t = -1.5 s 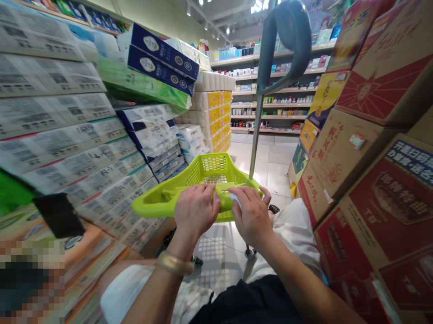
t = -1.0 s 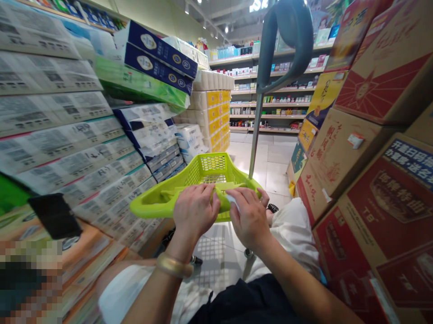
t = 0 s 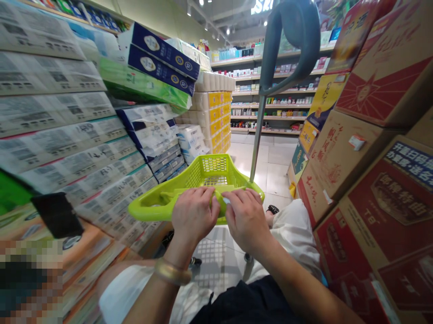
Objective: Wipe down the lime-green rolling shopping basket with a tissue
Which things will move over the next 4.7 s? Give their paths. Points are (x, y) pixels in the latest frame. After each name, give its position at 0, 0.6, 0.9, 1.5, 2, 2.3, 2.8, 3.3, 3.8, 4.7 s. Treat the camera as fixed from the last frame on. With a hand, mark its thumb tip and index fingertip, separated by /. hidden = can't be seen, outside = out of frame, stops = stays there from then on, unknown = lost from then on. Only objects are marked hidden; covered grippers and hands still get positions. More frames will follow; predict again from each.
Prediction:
white tissue: (226, 200) (255, 196) (251, 197) (257, 195) (241, 184) (239, 176) (237, 159) (239, 161) (238, 169) (237, 174)
left hand: (215, 198)/(215, 192) (212, 200)/(212, 193) (203, 202)/(207, 195) (201, 204)/(206, 196) (225, 211)/(221, 199) (237, 215)/(229, 221) (231, 213)/(222, 224) (233, 215)/(223, 224) (235, 217)/(225, 224) (233, 213)/(227, 210)
right hand: (231, 206)/(222, 198) (257, 198)/(246, 192) (256, 199)/(245, 194) (261, 195)/(252, 191) (232, 188)/(236, 169) (226, 182)/(226, 169) (230, 164)/(231, 146) (236, 169)/(244, 145) (233, 172)/(240, 151) (235, 175)/(231, 162)

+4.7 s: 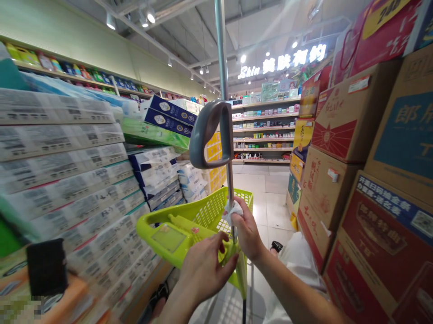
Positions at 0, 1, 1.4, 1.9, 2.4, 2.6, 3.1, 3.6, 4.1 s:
lime-green rolling shopping basket: (211, 225) (208, 231) (219, 233) (214, 245) (206, 250) (205, 253) stops
white tissue: (233, 212) (228, 190) (232, 150) (219, 103) (181, 156) (194, 105) (203, 103) (234, 121) (233, 141)
left hand: (233, 252)/(227, 249) (233, 222)/(237, 220) (222, 209)/(218, 191) (200, 170)/(210, 158) (212, 176)/(213, 166) (213, 177)/(216, 167) (212, 179)/(216, 167) (205, 171)/(217, 167) (195, 163)/(192, 147)
right hand: (232, 213)/(228, 200) (226, 188)/(223, 175) (232, 148)/(226, 139) (215, 114)/(210, 81) (197, 145)/(159, 150) (207, 126)/(166, 124) (215, 123)/(178, 104) (229, 122)/(233, 105) (227, 144)/(229, 127)

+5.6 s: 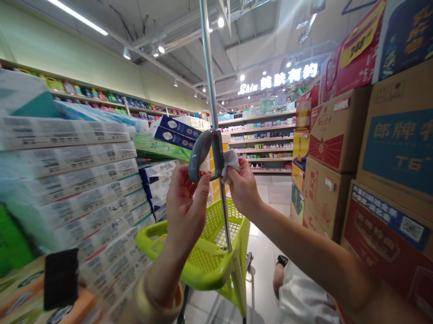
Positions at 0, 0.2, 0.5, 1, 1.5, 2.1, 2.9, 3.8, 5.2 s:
lime-green rolling shopping basket: (214, 241) (213, 240) (213, 240) (213, 245) (213, 240) (210, 240) (212, 227) (213, 230) (210, 234)
white tissue: (230, 163) (229, 158) (223, 131) (218, 145) (218, 175) (224, 211) (217, 239) (211, 248) (209, 258)
left hand: (210, 175)/(203, 176) (208, 175)/(202, 176) (207, 176)/(200, 176) (207, 177)/(199, 175) (200, 176)/(195, 175) (196, 177)/(189, 175) (206, 217)/(195, 208) (201, 240)/(198, 233) (204, 263)/(195, 256)
right hand: (227, 167)/(235, 162) (223, 157)/(229, 149) (219, 135)/(222, 120) (221, 156)/(208, 140) (221, 182)/(206, 172) (225, 214)/(221, 209) (222, 245)/(210, 235) (218, 258)/(205, 245) (198, 282)/(195, 278)

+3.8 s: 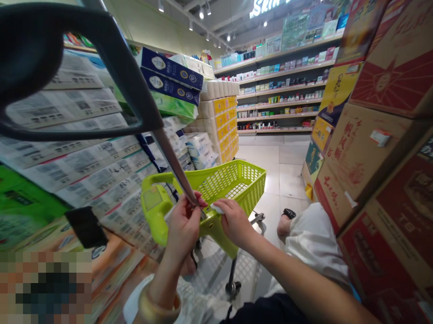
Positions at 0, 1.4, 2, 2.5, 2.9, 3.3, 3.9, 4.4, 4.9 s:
white tissue: (217, 209) (215, 219) (214, 219) (211, 219) (209, 215) (206, 223) (206, 226) (209, 224) (210, 221)
left hand: (204, 205)/(200, 197) (210, 224)/(200, 216) (208, 225)/(198, 215) (209, 224)/(198, 212) (210, 230)/(197, 214) (205, 230)/(197, 210) (200, 235)/(196, 208) (195, 234)/(196, 213) (195, 230)/(196, 214)
right hand: (225, 217)/(210, 206) (201, 248)/(198, 245) (215, 222)/(211, 215) (210, 220)/(208, 213) (212, 210)/(210, 200) (208, 222)/(196, 215) (206, 234)/(196, 217) (208, 233)/(199, 221) (212, 231)/(203, 218)

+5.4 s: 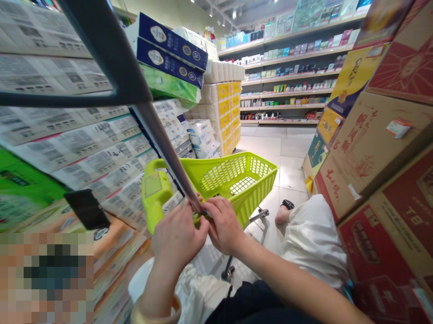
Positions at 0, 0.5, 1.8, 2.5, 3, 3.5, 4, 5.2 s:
white tissue: hidden hidden (226, 202) (206, 207) (221, 204) (232, 201) (234, 200) hidden
left hand: (199, 215)/(199, 204) (196, 213)/(195, 209) (200, 208)/(196, 207) (201, 207)/(196, 203) (197, 208)/(190, 205) (191, 209)/(175, 196) (222, 220)/(222, 205) (220, 217)/(220, 207)
right hand: (209, 220)/(202, 207) (210, 220)/(201, 208) (228, 212)/(219, 199) (213, 217)/(205, 204) (213, 217)/(204, 205) (236, 208)/(228, 198) (236, 208)/(228, 198) (227, 210)/(219, 201)

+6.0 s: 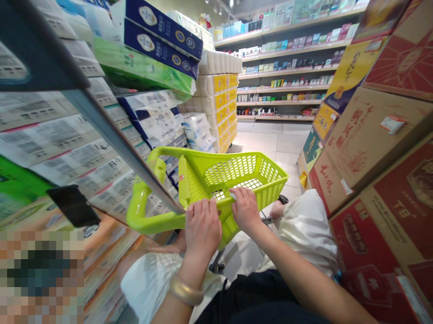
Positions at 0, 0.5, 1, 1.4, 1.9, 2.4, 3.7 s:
right hand: (234, 203)/(226, 192) (236, 202)/(227, 192) (235, 203)/(226, 192) (231, 205)/(222, 193) (232, 205)/(223, 193) (233, 204)/(225, 192) (221, 209)/(212, 197)

